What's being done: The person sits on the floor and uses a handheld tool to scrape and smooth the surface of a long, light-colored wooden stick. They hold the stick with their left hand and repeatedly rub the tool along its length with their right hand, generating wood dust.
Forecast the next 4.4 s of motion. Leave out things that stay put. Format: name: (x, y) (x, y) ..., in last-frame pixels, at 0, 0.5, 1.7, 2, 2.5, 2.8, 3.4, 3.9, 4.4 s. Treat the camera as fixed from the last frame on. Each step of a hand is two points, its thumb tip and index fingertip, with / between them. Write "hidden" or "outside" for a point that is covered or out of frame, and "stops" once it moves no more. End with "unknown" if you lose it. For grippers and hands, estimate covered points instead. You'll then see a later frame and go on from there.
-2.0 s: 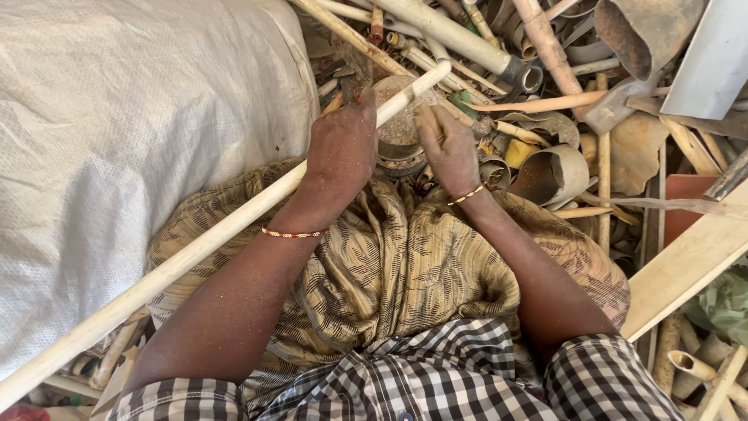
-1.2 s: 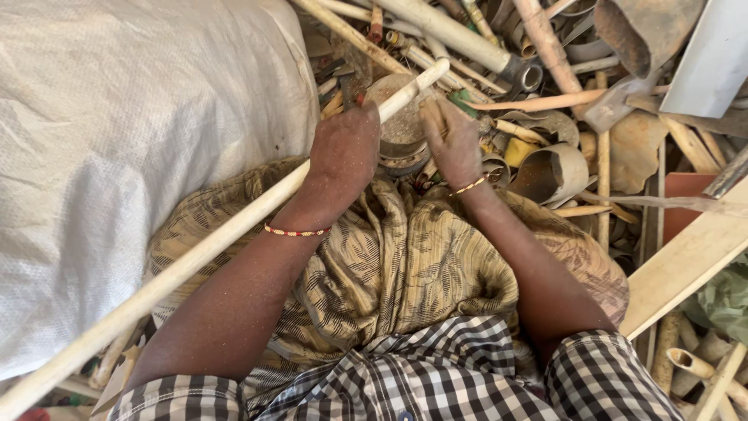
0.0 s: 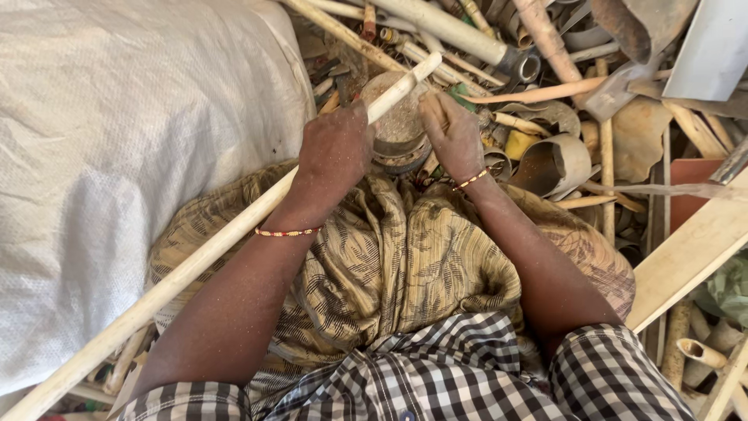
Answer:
small scraping knife: (421, 91) (409, 111) (426, 91) (425, 90) (418, 95) (434, 82) (419, 85) (393, 104) (427, 77)
left hand: (374, 125)/(361, 123) (371, 124)/(359, 109) (379, 124)/(362, 122) (376, 125)/(362, 114) (367, 128)/(354, 108) (368, 126)/(353, 107) (370, 124)/(355, 123) stops
right hand: (417, 114)/(418, 119) (423, 115)/(419, 122) (422, 109)/(426, 120) (416, 111)/(421, 121) (416, 111)/(422, 122) (438, 99)/(432, 113) (423, 107)/(425, 117) (408, 118)/(407, 126) (423, 106)/(425, 111)

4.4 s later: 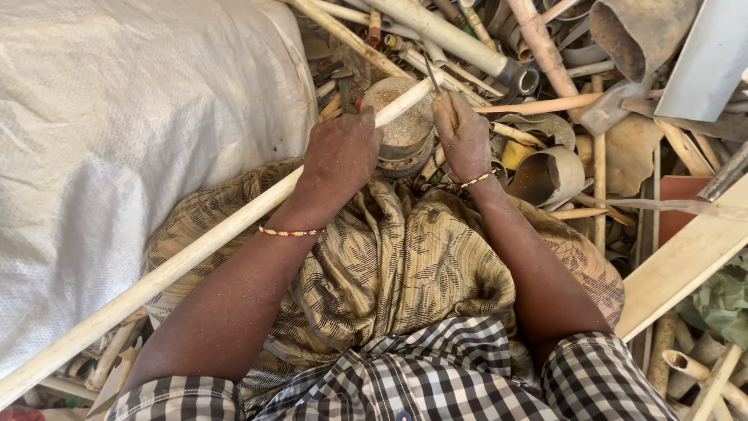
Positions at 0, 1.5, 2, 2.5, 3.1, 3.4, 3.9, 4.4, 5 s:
small scraping knife: (435, 84) (418, 106) (430, 96) (407, 119) (412, 113) (420, 110) (428, 99) (411, 117) (427, 101)
left hand: (383, 127)/(366, 123) (361, 127)/(357, 96) (369, 127)/(360, 106) (378, 129)/(363, 111) (379, 131)/(365, 112) (384, 131)/(370, 118) (383, 128)/(369, 109) (385, 126)/(370, 110) (375, 132)/(368, 115)

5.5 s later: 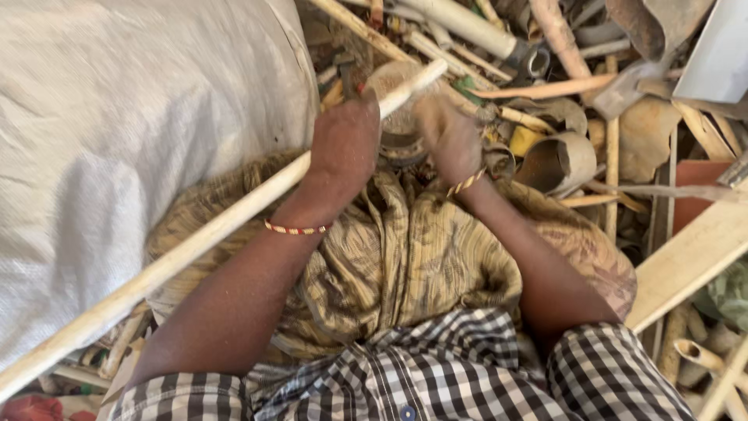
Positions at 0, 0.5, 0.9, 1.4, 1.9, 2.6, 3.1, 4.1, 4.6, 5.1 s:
long cream-colored stick: (224, 222) (224, 224) (225, 223) (225, 222) (225, 225) (226, 227) (233, 224) (161, 224) (133, 245) (100, 269)
small scraping knife: (421, 99) (426, 96) (405, 112) (438, 85) (421, 97) (401, 116) (430, 98) hidden hidden hidden
left hand: (368, 118)/(365, 110) (378, 130)/(368, 105) (383, 133)/(373, 112) (379, 131)/(368, 115) (367, 127)/(356, 110) (380, 124)/(363, 125) (375, 131)/(359, 118) (467, 154)/(465, 153) unknown
right hand: (438, 103)/(434, 115) (437, 103)/(433, 116) (421, 110)/(418, 111) (432, 100)/(427, 116) (437, 111)/(437, 128) (419, 113)/(419, 127) (429, 110)/(424, 122) (446, 158)/(448, 136) (326, 169)/(315, 145) (279, 192)/(260, 172)

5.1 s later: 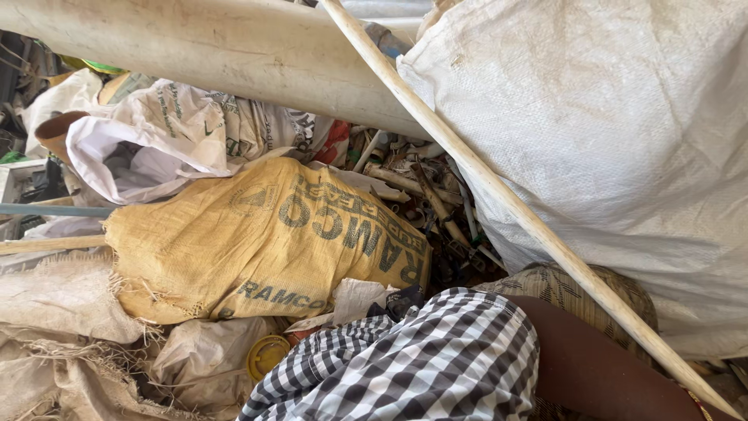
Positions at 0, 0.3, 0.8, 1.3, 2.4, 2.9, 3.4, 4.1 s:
long cream-colored stick: (495, 200) (485, 193) (380, 180) (516, 268) (587, 279) (578, 278) (578, 279) (591, 282)
right hand: (624, 324)/(647, 306) (621, 320)/(643, 299) (691, 378)/(717, 356) (739, 373)/(738, 365) outside outside outside outside

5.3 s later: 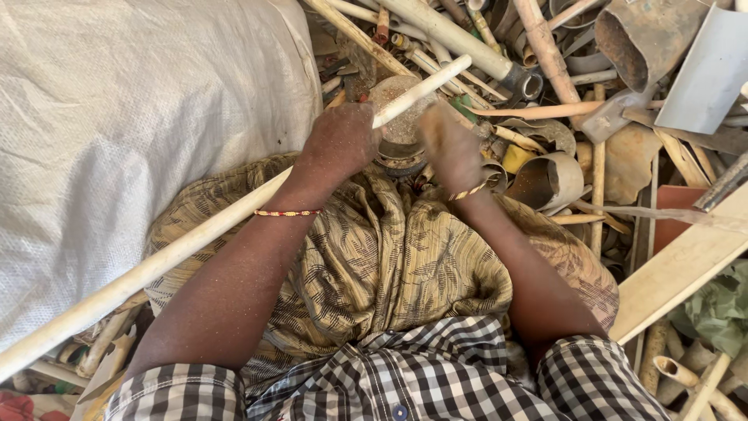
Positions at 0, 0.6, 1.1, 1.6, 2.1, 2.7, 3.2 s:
small scraping knife: (428, 108) (438, 97) (451, 79) (445, 79) (424, 109) (445, 90) (428, 106)
left hand: (387, 131)/(370, 125) (376, 130)/(363, 109) (383, 128)/(366, 127) (383, 127)/(367, 117) (377, 128)/(366, 109) (383, 134)/(372, 111) (381, 131)/(374, 118)
right hand: (430, 111)/(433, 119) (426, 115)/(434, 122) (451, 98)/(449, 109) (445, 99)/(437, 115) (428, 117)/(424, 114) (443, 105)/(441, 115) (433, 112)/(433, 116)

